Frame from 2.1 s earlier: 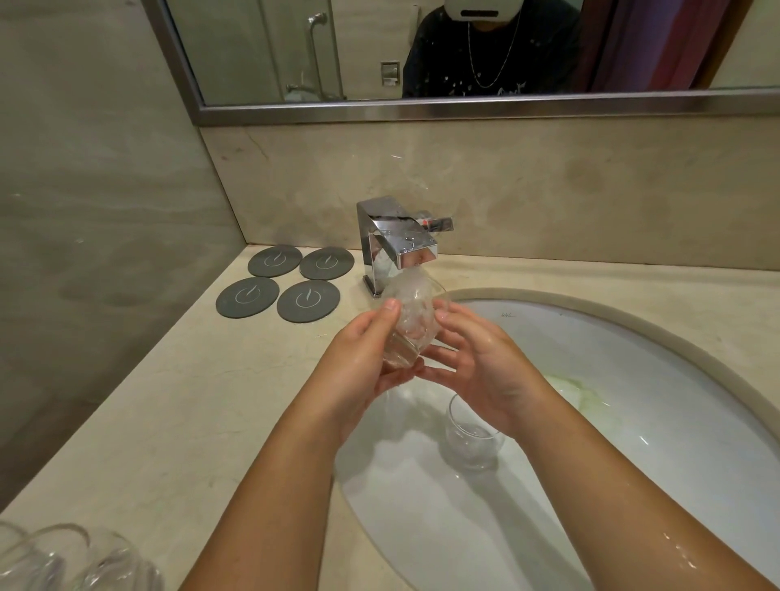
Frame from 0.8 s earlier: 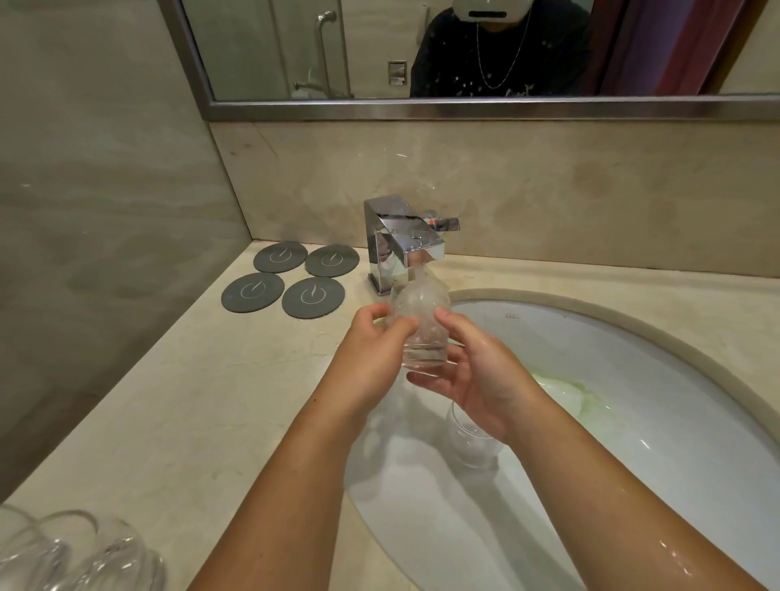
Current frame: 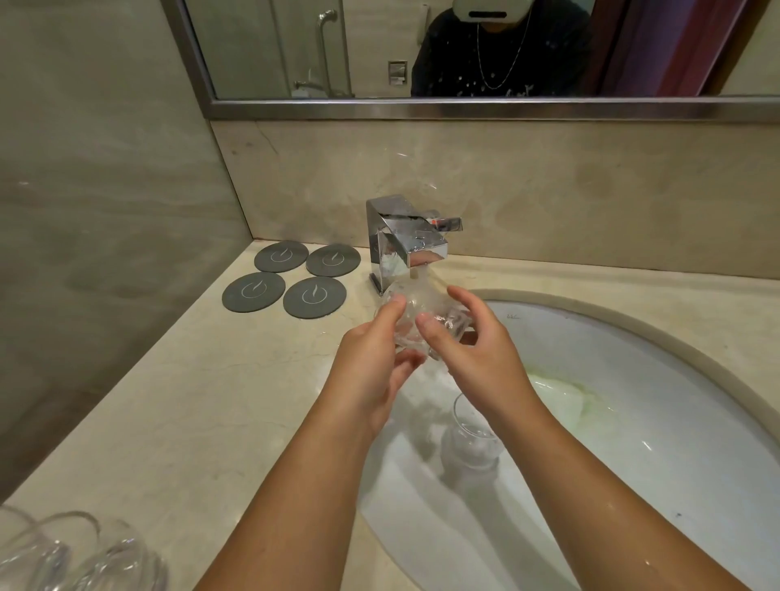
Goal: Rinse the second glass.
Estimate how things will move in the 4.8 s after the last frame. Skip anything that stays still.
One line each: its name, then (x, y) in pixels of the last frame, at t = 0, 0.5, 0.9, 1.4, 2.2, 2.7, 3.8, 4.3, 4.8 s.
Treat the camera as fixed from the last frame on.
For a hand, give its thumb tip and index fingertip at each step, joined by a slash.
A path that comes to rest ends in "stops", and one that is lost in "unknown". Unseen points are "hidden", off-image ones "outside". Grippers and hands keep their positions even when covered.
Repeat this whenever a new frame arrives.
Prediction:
clear drinking glass: (427, 317) (417, 319) (425, 319) (415, 306) (420, 317) (411, 303) (419, 343) (414, 348) (431, 323)
left hand: (408, 304)/(427, 315) (447, 336)/(395, 283) (404, 307)/(416, 316) (397, 284)/(390, 298) (390, 286)/(409, 294) (397, 290)/(391, 281) (426, 326)/(416, 300) (443, 319)/(395, 310) (434, 331)/(401, 294)
right hand: (415, 315)/(441, 283) (407, 360)/(421, 310) (421, 335)/(415, 319) (417, 332)/(428, 312) (422, 332)/(411, 316) (421, 305)/(425, 303) (428, 357)/(408, 325) (399, 375)/(388, 336) (409, 356)/(433, 291)

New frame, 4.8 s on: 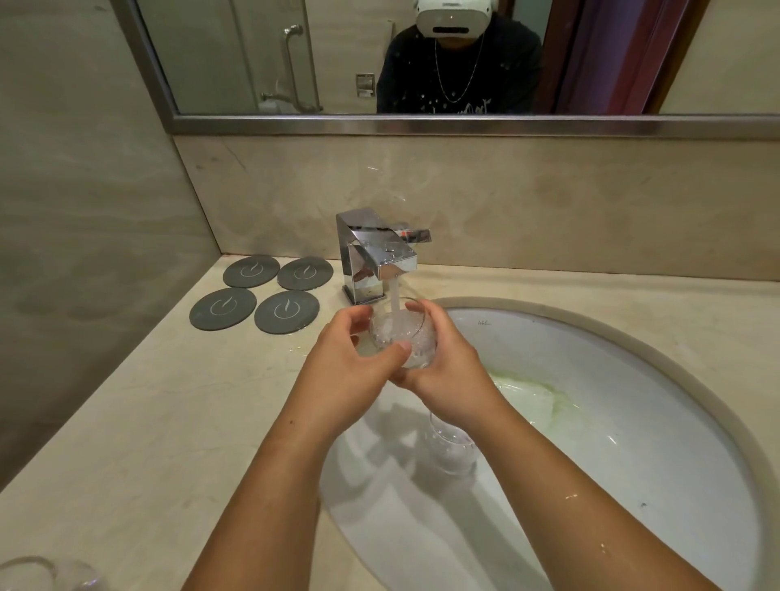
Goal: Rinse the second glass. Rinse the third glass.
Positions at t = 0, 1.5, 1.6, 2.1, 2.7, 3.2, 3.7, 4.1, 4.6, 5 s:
clear drinking glass: (403, 334) (519, 375) (539, 396) (543, 436) stops
clear drinking glass: (46, 578) (46, 578) (46, 578) (46, 578) (46, 578) (46, 578) (95, 570) (210, 491) (428, 369) (408, 327)
left hand: (407, 341)/(374, 306) (418, 361)/(411, 341) (428, 367)/(418, 344) (451, 383)/(427, 357) (442, 377)/(419, 340) (153, 462)/(166, 406) outside/(49, 481) (80, 497)/(139, 411) (363, 397)/(357, 335) (407, 358)/(379, 304)
right hand: (383, 367)/(405, 302) (501, 409)/(514, 347) (521, 427)/(533, 370) (535, 472)/(538, 410) (486, 424)/(509, 342) outside/(234, 434) outside/(0, 536) outside/(140, 460) (404, 392)/(435, 336) (394, 326)/(421, 309)

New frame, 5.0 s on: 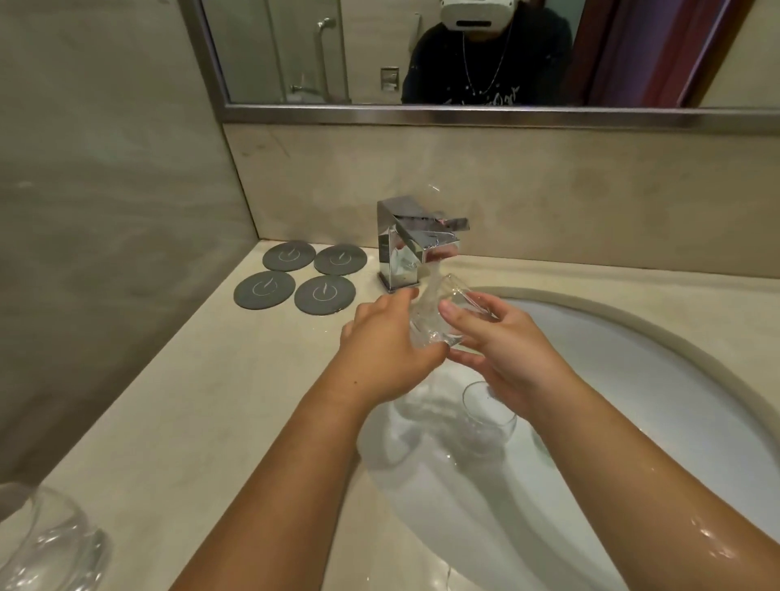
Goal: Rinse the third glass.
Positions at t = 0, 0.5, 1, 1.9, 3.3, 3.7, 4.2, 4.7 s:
clear drinking glass: (441, 313) (430, 320) (427, 325) (421, 318) (426, 313) (425, 306) (428, 309) (430, 315)
left hand: (445, 340)/(417, 289) (436, 338)/(410, 298) (431, 339)/(406, 306) (429, 336)/(402, 297) (429, 322)/(407, 292) (436, 320)/(412, 281) (438, 318)/(419, 267) (436, 299)/(423, 270)
right hand: (434, 309)/(456, 296) (433, 315)/(446, 301) (444, 334)/(431, 304) (443, 301)/(424, 320) (445, 307)/(434, 302) (452, 293)/(441, 295) (436, 310)/(421, 322) (456, 292)/(413, 307)

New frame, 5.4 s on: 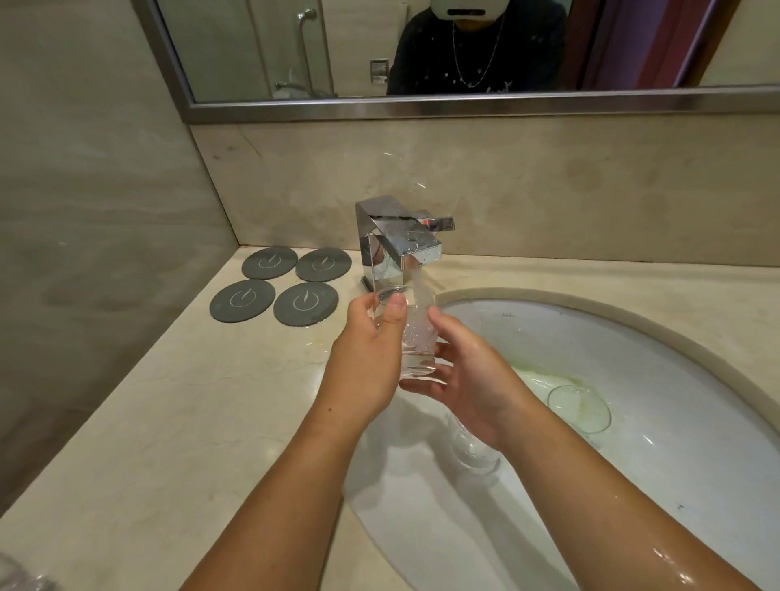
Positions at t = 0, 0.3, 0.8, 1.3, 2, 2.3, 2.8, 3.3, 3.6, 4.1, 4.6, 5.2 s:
clear drinking glass: (408, 331) (410, 327) (420, 323) (425, 326) (416, 313) (414, 317) (411, 318) (408, 319) (426, 337) (424, 331) (432, 329) (416, 328)
left hand: (395, 294)/(385, 293) (384, 292)/(385, 301) (401, 307)/(390, 321) (446, 331)/(394, 287) (442, 348)/(400, 286) (420, 357)/(395, 284) (418, 354)/(397, 282) (437, 327)/(385, 282) (439, 345)/(418, 328) (447, 346)/(450, 350) (425, 332)/(421, 324) (408, 313)/(432, 343)
right hand: (423, 312)/(397, 324) (408, 332)/(397, 315) (421, 320)/(441, 292) (448, 307)/(411, 330) (450, 306)/(434, 309) (466, 323)/(439, 319) (445, 363)/(397, 353) (407, 374)/(404, 305) (413, 376)/(412, 305) (422, 369)/(421, 298) (421, 367)/(431, 303) (415, 319)/(391, 354)

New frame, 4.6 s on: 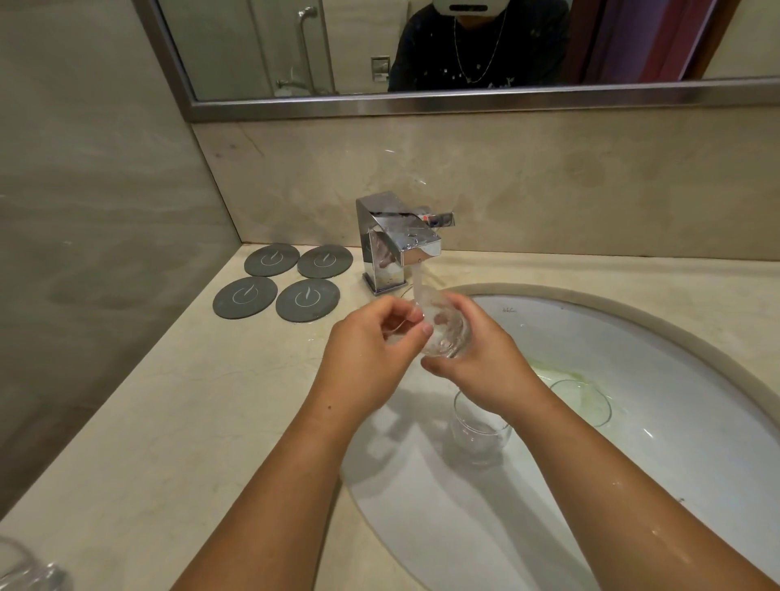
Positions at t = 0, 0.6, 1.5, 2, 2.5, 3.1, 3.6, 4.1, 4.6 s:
clear drinking glass: (433, 324) (416, 323) (430, 316) (431, 310) (423, 313) (417, 364) (418, 386) (540, 463) (534, 473)
left hand: (426, 327)/(421, 319) (408, 309)/(432, 339) (431, 319)/(398, 282) (427, 332)/(398, 281) (395, 329)/(396, 284) (393, 304)/(391, 325) (393, 297)/(393, 352) (460, 377)/(453, 381) (462, 394)/(450, 373)
right hand: (422, 362)/(432, 298) (415, 315)/(391, 349) (454, 291)/(422, 307) (427, 309)/(453, 282) (405, 349)/(431, 272) (403, 315)/(403, 339) (404, 353)/(415, 345) (522, 474)/(532, 403) (517, 491)/(545, 437)

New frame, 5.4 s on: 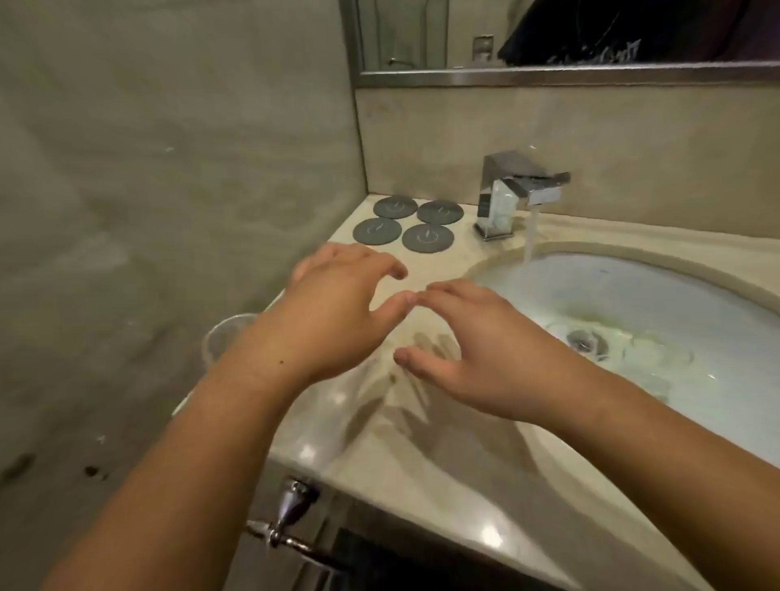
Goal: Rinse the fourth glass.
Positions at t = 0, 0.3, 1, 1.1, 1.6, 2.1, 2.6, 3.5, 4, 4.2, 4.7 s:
clear drinking glass: (236, 346) (236, 346) (336, 316) (386, 304) (528, 280) (522, 265) (516, 260) (519, 255) stops
left hand: (415, 291)/(410, 270) (258, 328)/(245, 288) (330, 306)/(304, 259) (386, 289)/(365, 253) (541, 233)/(519, 241) (537, 287)/(506, 238) (522, 265)/(501, 235) (520, 248)/(499, 228) (526, 264)/(509, 234) (522, 244)/(505, 235) (525, 258)/(508, 232)
right hand: (393, 346)/(402, 289) (247, 412)/(277, 295) (317, 344)/(335, 290) (372, 327)/(387, 279) (516, 258)/(527, 266) (519, 244)/(509, 253) (554, 237)/(518, 253) (557, 225)/(515, 246) (549, 223)/(511, 247) stops

